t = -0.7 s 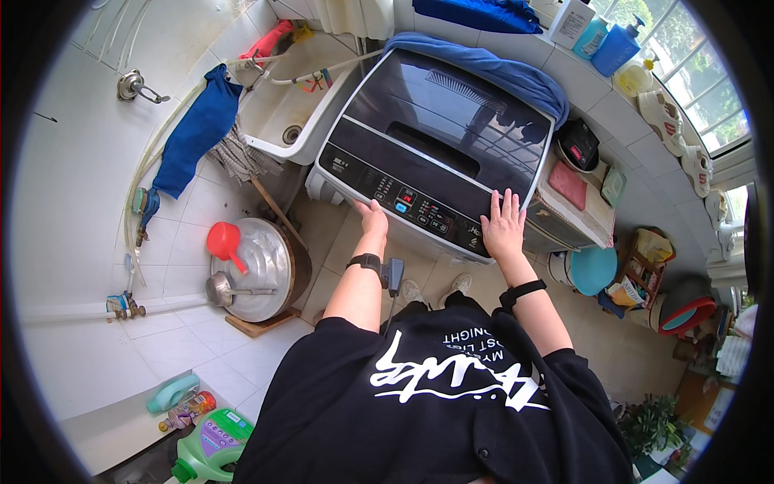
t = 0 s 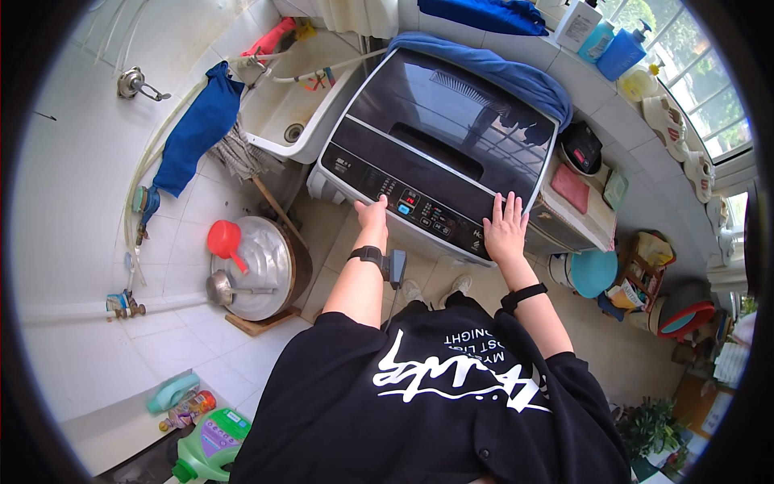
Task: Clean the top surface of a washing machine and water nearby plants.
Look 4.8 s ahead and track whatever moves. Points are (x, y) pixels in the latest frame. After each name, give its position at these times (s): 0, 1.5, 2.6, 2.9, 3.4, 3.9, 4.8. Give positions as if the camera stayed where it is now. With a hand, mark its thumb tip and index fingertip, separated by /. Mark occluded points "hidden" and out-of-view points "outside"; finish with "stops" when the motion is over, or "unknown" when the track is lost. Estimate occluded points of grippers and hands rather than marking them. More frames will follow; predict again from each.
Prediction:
left hand: (381, 193)/(356, 196) (386, 206)/(364, 200) (378, 195)/(372, 199) (383, 198)/(373, 202) (383, 196)/(374, 201) (385, 197)/(376, 203) (398, 209)/(366, 199)
right hand: (484, 222)/(498, 196) (456, 244)/(453, 225) (458, 240)/(462, 212) unknown

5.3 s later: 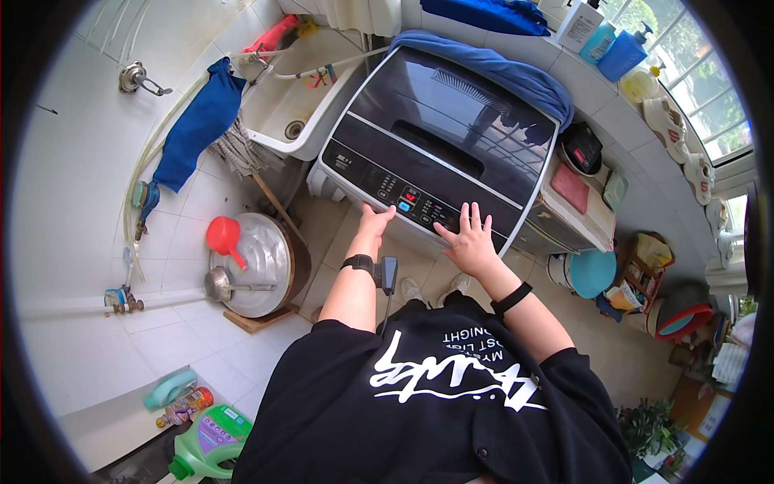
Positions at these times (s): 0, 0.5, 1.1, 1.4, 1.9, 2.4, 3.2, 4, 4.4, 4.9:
right hand: (445, 252)/(435, 223) (438, 245)/(433, 221) (441, 249)/(434, 223) (443, 251)/(436, 223) (444, 252)/(435, 223) (444, 253)/(437, 222) (450, 247)/(450, 218) stops

